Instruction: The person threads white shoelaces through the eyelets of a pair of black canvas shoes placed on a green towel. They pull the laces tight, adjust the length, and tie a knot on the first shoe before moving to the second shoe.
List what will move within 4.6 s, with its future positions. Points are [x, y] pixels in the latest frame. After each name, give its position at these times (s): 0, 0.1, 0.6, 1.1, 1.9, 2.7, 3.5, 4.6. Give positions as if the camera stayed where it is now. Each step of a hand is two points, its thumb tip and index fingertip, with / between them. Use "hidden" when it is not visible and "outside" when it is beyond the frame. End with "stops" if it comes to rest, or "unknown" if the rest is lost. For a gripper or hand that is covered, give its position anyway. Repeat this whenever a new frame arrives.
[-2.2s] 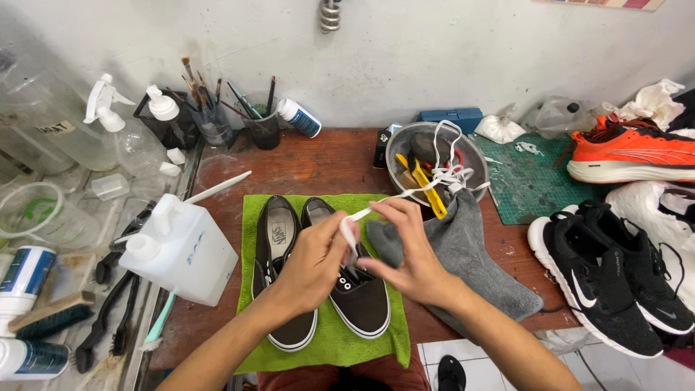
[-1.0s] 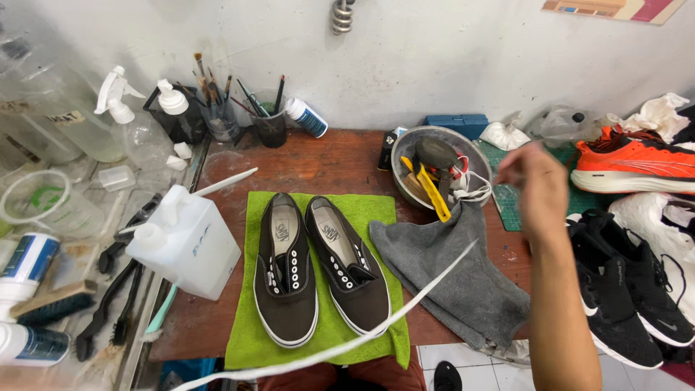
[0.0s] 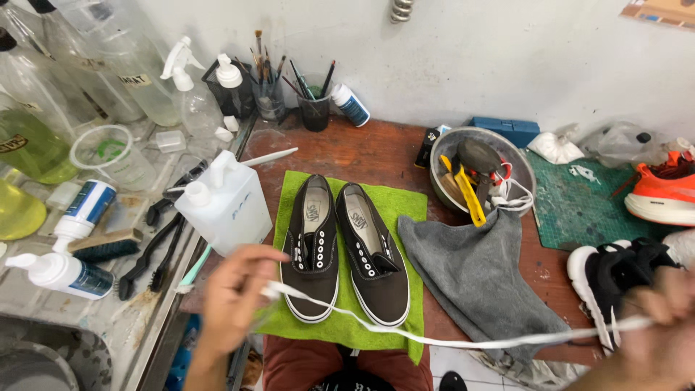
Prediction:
white shoelace: [456, 343] [462, 323] [430, 338] [434, 334] [430, 332] [425, 330] [431, 333] [429, 334]
black canvas shoe: [371, 256] [371, 256] [375, 256] [369, 248] [369, 231] [370, 231] [370, 233] [371, 237]
left hand: [271, 267]/[285, 260] [335, 276]/[344, 254] [377, 254]/[360, 248] [369, 229]/[361, 232] [372, 203]/[372, 199] [373, 241]/[374, 238] [372, 243]/[368, 240] [369, 239]/[371, 229]
right hand: outside [598, 258]/[611, 230] [393, 239]/[367, 222] [401, 210]/[395, 200] [423, 218]/[416, 192] [389, 244]/[382, 241] [381, 247]/[373, 221] [377, 249]/[382, 237]

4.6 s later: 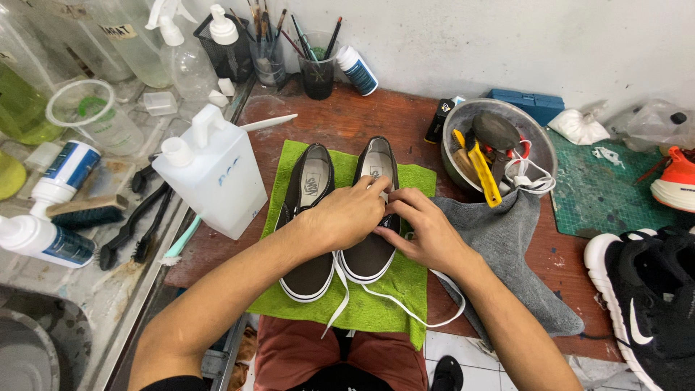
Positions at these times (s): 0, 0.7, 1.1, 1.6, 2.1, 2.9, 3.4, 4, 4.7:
white shoelace: [430, 325] [428, 325] [428, 324] [429, 326] [426, 325] [410, 313] [394, 301] stops
left hand: [369, 219]/[372, 209] [377, 209]/[377, 212] [375, 228]/[371, 225] [361, 193]/[369, 185] [332, 288]/[346, 277] [341, 227]/[364, 223] [365, 247]/[373, 246] [352, 232]/[357, 224] [356, 236]/[358, 236]
right hand: [377, 229]/[383, 217] [376, 234]/[383, 223] [382, 237]/[383, 221] [379, 234]/[389, 223] [396, 214]/[398, 210] [398, 216]/[378, 204] [364, 244]/[351, 210] [372, 228]/[371, 219] [376, 229]/[371, 222]

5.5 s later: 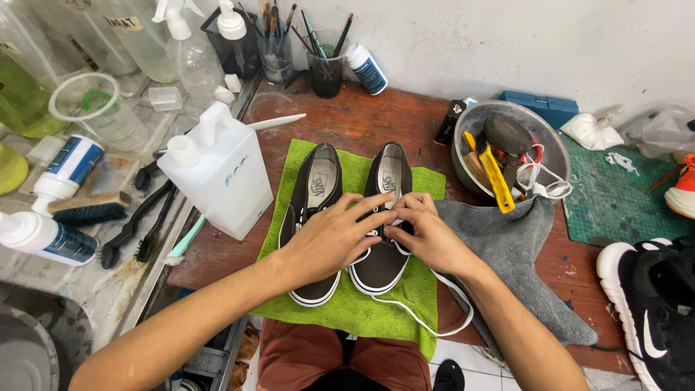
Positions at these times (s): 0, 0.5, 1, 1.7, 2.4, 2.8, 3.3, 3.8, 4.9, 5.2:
white shoelace: [413, 315] [413, 318] [411, 312] [412, 313] [413, 316] [414, 312] [407, 315] [407, 320] [449, 284] [413, 264]
black canvas shoe: [383, 223] [383, 223] [383, 223] [383, 223] [383, 223] [383, 223] [394, 202] [401, 182] [418, 225] [421, 223]
left hand: [379, 236]/[393, 220] [385, 210]/[384, 211] [381, 209]/[390, 204] [386, 216]/[393, 210] [381, 176]/[375, 147] [360, 186]/[347, 164] [415, 172]/[396, 126] [407, 172]/[402, 103] [518, 205]/[487, 175] [522, 204]/[489, 176]
right hand: [386, 234]/[383, 230] [407, 211]/[405, 193] [405, 213]/[404, 206] [399, 215]/[396, 197] [391, 216]/[387, 213] [391, 219]/[387, 215] [404, 234]/[393, 235] [421, 240]/[416, 241] [479, 275]/[493, 247] [409, 248]/[425, 265]

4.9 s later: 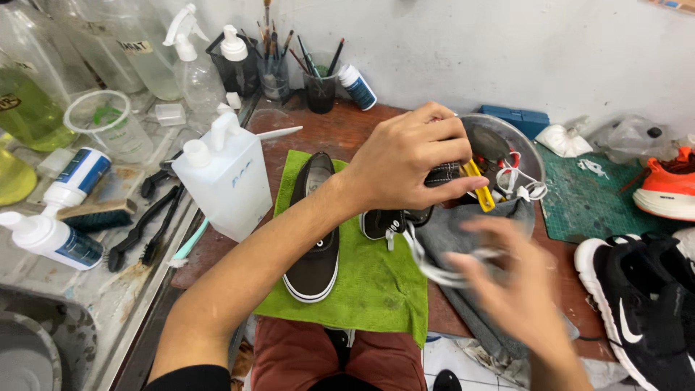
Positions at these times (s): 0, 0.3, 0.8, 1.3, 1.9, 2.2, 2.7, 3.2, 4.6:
white shoelace: [437, 273] [404, 257] [453, 258] [413, 215] [433, 215] [431, 224] [413, 221] [421, 187] [436, 172]
black canvas shoe: [404, 206] [406, 205] [400, 229] [381, 230] [380, 222] stops
left hand: [484, 185]/[460, 164] [488, 184]/[461, 164] [458, 152]/[434, 148] [411, 168]/[412, 161] [386, 232]/[394, 222] [394, 214]/[409, 208] [426, 182]/[435, 170] [443, 146]/[451, 127] [440, 119]/[442, 101]
right hand: [462, 262]/[474, 236] [399, 243]/[415, 258] [474, 221]/[468, 251] [429, 174]/[427, 204] [446, 185]/[450, 213] [450, 197]/[449, 209] [396, 234]/[402, 231] [410, 217]/[407, 227] [431, 130]/[439, 122]

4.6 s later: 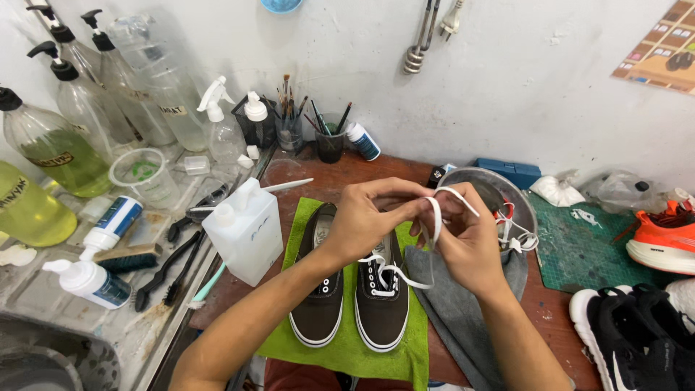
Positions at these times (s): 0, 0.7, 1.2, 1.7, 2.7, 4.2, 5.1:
white shoelace: [426, 244] [407, 255] [429, 239] [389, 265] [386, 268] [408, 271] [402, 263]
left hand: [428, 202]/[429, 187] [411, 230]/[408, 213] [380, 300]/[379, 292] [376, 286]/[378, 278] [385, 242]/[395, 240] [398, 260]/[403, 250] [412, 231]/[415, 219]
right hand: [422, 209]/[428, 202] [425, 212]/[425, 210] [461, 201]/[460, 197] [405, 277]/[395, 265] [393, 266]/[399, 266] [420, 244]/[407, 238] [413, 235]/[407, 239]

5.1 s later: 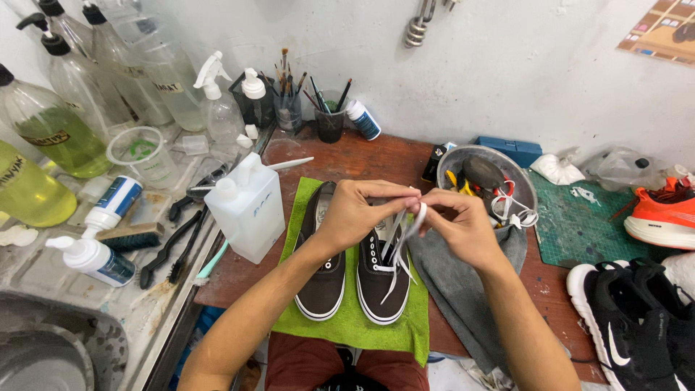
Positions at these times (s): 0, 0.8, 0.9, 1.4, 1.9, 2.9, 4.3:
white shoelace: [404, 234] [432, 175] [430, 173] [440, 157] [456, 164] [488, 177] [488, 176]
left hand: [414, 202]/[417, 189] [455, 131]/[455, 107] [458, 125]/[457, 102] [490, 70]/[489, 37] [527, 65]/[528, 23] outside outside
right hand: [414, 207]/[409, 211] [468, 120]/[458, 137] [475, 111]/[459, 129] [509, 50]/[487, 73] [546, 41]/[512, 66] outside/[567, 23] [612, 4]/[547, 50]

